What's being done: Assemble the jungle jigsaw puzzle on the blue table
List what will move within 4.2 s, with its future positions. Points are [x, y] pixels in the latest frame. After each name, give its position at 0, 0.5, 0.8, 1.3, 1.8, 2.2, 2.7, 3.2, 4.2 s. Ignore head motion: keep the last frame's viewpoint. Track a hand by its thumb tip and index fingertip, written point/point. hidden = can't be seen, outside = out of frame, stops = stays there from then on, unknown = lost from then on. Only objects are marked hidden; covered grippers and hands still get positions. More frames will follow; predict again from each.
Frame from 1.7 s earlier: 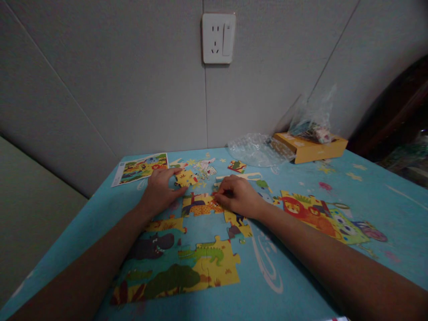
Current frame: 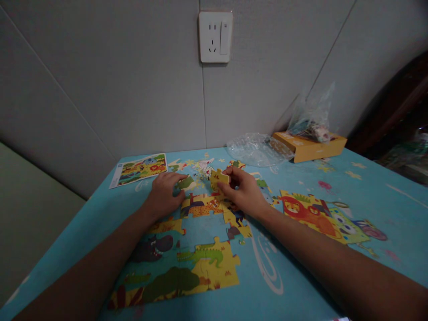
yellow puzzle piece: [219, 180] [202, 190] [203, 192] [203, 204] [199, 209] [206, 186] [209, 182] [211, 183] [221, 180]
left hand: [184, 189]/[188, 178] [198, 191]/[193, 201] [198, 192]/[199, 186] [197, 197]/[199, 200] [197, 196]/[206, 194] [189, 184]/[192, 178] [167, 180]/[168, 181] [169, 183]/[167, 187] [175, 187]/[170, 186]
right hand: [219, 184]/[221, 180] [213, 194]/[206, 188] [213, 190]/[213, 192] [210, 201]/[208, 202] [207, 204]/[209, 205] [213, 186]/[217, 189] [216, 186]/[221, 188] [219, 184]/[222, 187] [211, 208]/[217, 209]

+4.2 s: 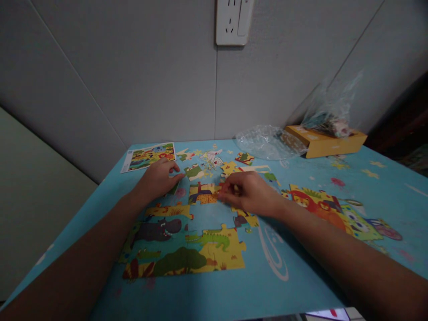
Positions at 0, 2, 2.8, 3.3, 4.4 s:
hippo head puzzle piece: [176, 222] [178, 226] [196, 198] [216, 209] [216, 208]
left hand: [183, 174]/[178, 174] [177, 236]/[164, 232] [161, 250]/[144, 246] [208, 216]/[214, 199] [202, 200]/[212, 195]
right hand: [219, 196]/[225, 197] [177, 236]/[194, 210] [207, 193]/[204, 182] [226, 204]/[226, 201] [258, 204]/[234, 177]

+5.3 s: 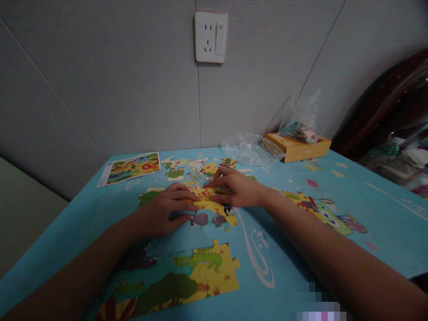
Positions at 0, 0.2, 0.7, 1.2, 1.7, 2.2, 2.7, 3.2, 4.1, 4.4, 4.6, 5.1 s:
hippo body puzzle piece: [135, 252] [135, 252] [135, 252] [135, 252] [135, 252] [127, 248] [122, 244] [145, 211] [184, 216] stops
left hand: [189, 215]/[201, 213] [190, 221]/[201, 216] [191, 224]/[200, 216] [184, 199]/[189, 202] [177, 189]/[178, 190] [175, 187]/[176, 189] [166, 176]/[167, 177] [169, 178]/[169, 180] [182, 208]/[185, 206] [182, 209]/[183, 208] [182, 209]/[182, 207] [182, 210]/[177, 210]
right hand: [213, 199]/[206, 188] [212, 208]/[206, 203] [214, 207]/[215, 211] [214, 209]/[220, 214] [153, 244]/[166, 231] [96, 265]/[145, 221] [113, 262]/[128, 234] [155, 215]/[155, 199] [202, 198]/[199, 200] [194, 214]/[199, 215] [194, 216]/[199, 217] [194, 215]/[201, 219]

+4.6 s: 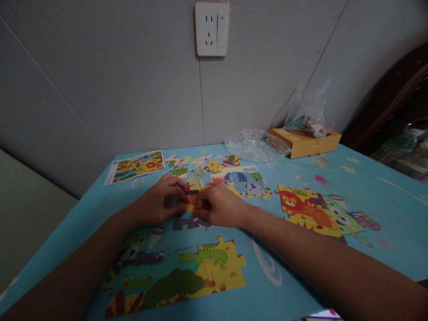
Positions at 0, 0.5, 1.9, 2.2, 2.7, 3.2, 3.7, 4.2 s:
red plant corner puzzle piece: [128, 295] [128, 295] [153, 306] [177, 290] [178, 284] [180, 255] stops
green bush puzzle piece: [165, 284] [165, 284] [183, 289] [203, 287] [196, 279] [198, 253] stops
crocodile puzzle section: [215, 267] [215, 267] hidden [265, 276] [259, 272] [253, 267] [247, 263] [247, 263]
left hand: [187, 207]/[186, 205] [187, 208]/[182, 207] [187, 209]/[181, 209] [186, 209]/[181, 209] [187, 209]/[181, 209] [186, 237]/[196, 204] [186, 248]/[201, 201] [190, 249]/[205, 206]
right hand: [198, 213]/[204, 214] [199, 212]/[205, 216] [198, 306]/[198, 251] [212, 304]/[209, 248] [188, 302]/[195, 255] [189, 268]/[198, 236] [193, 270]/[201, 235] [195, 269]/[198, 235]

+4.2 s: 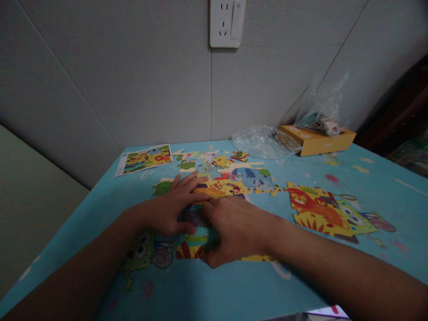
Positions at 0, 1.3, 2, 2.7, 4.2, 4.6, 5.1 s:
green bush puzzle piece: [213, 239] [222, 235] [214, 223] [211, 216] [211, 224] [212, 214] [216, 235]
left hand: [199, 238]/[213, 199] [201, 229]/[211, 191] [185, 245]/[206, 181] [204, 247]/[215, 180] [197, 224]/[204, 181] [200, 227]/[208, 182] [199, 226]/[208, 185]
right hand: [204, 257]/[207, 226] [217, 214]/[212, 213] [208, 199]/[208, 201] [207, 196]/[204, 197] [207, 210]/[201, 213] [208, 200]/[203, 202] [211, 215]/[210, 215]

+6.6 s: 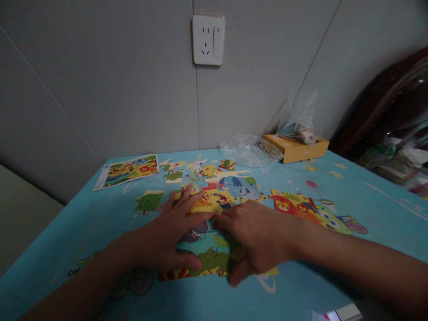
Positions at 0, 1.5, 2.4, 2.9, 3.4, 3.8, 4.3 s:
red plant corner puzzle piece: [173, 270] [173, 270] [178, 258] stops
crocodile puzzle section: [245, 259] [240, 257] [240, 256] [240, 256] [243, 249] [243, 249] [250, 250]
left hand: [202, 273]/[213, 214] [198, 269]/[210, 238] [185, 287]/[212, 252] [188, 279]/[216, 247] [198, 282]/[221, 254] [196, 282]/[220, 257] [200, 284]/[223, 256]
right hand: [229, 286]/[219, 233] [244, 281]/[224, 234] [243, 283]/[223, 235] [242, 282]/[221, 235] [236, 269]/[225, 230] [234, 272]/[231, 237] [237, 240]/[243, 236]

